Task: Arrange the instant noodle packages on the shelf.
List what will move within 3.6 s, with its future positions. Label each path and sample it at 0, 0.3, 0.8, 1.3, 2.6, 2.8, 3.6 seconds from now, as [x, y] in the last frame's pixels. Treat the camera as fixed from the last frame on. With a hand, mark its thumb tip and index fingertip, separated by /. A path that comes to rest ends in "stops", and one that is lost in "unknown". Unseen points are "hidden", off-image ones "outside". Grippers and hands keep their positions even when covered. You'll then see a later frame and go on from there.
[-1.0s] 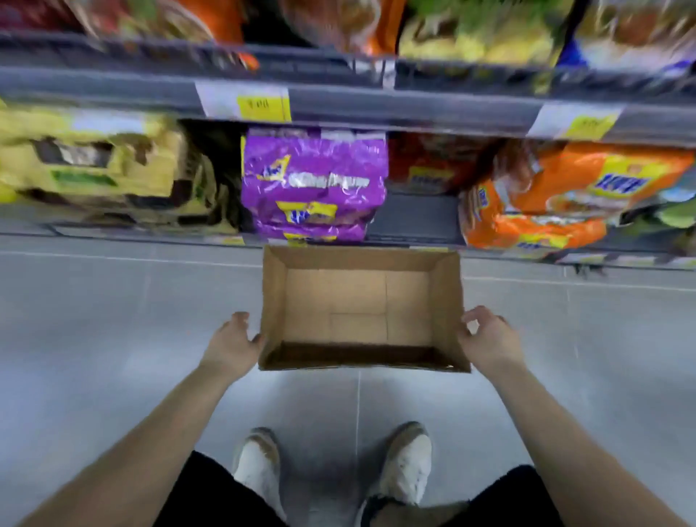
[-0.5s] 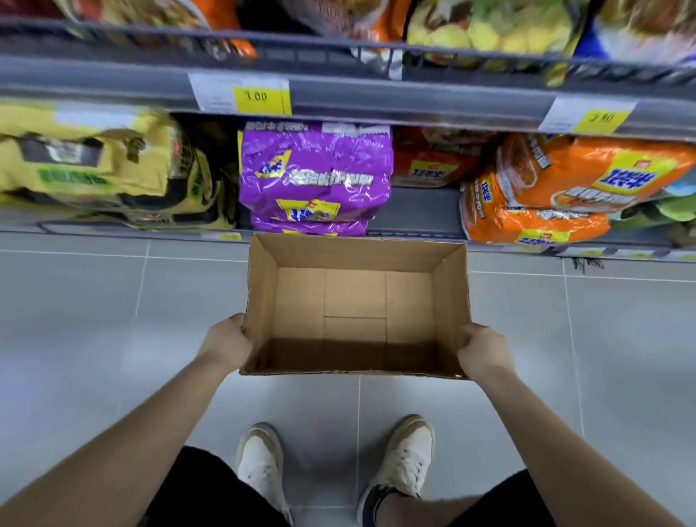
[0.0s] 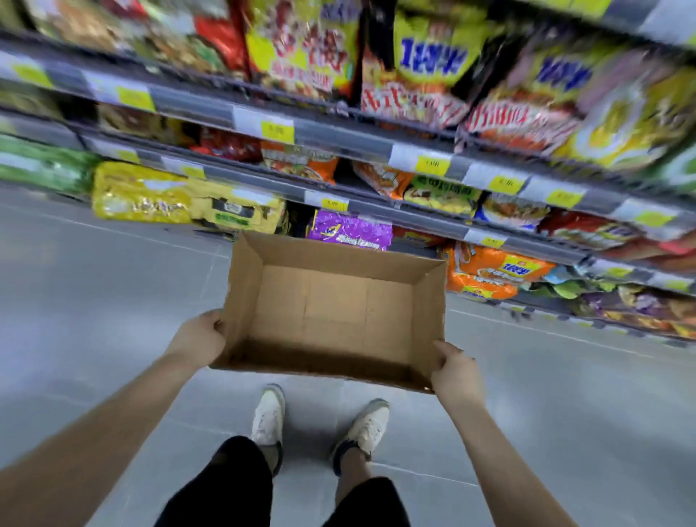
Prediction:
open empty cardboard box: [333, 312] [311, 292] [161, 324] outside outside outside outside
left hand: [216, 331]/[230, 336] [118, 311]/[146, 313] outside outside outside outside outside
right hand: [445, 370]/[431, 348] [490, 365]/[475, 323] [413, 289]/[399, 234] outside outside outside outside

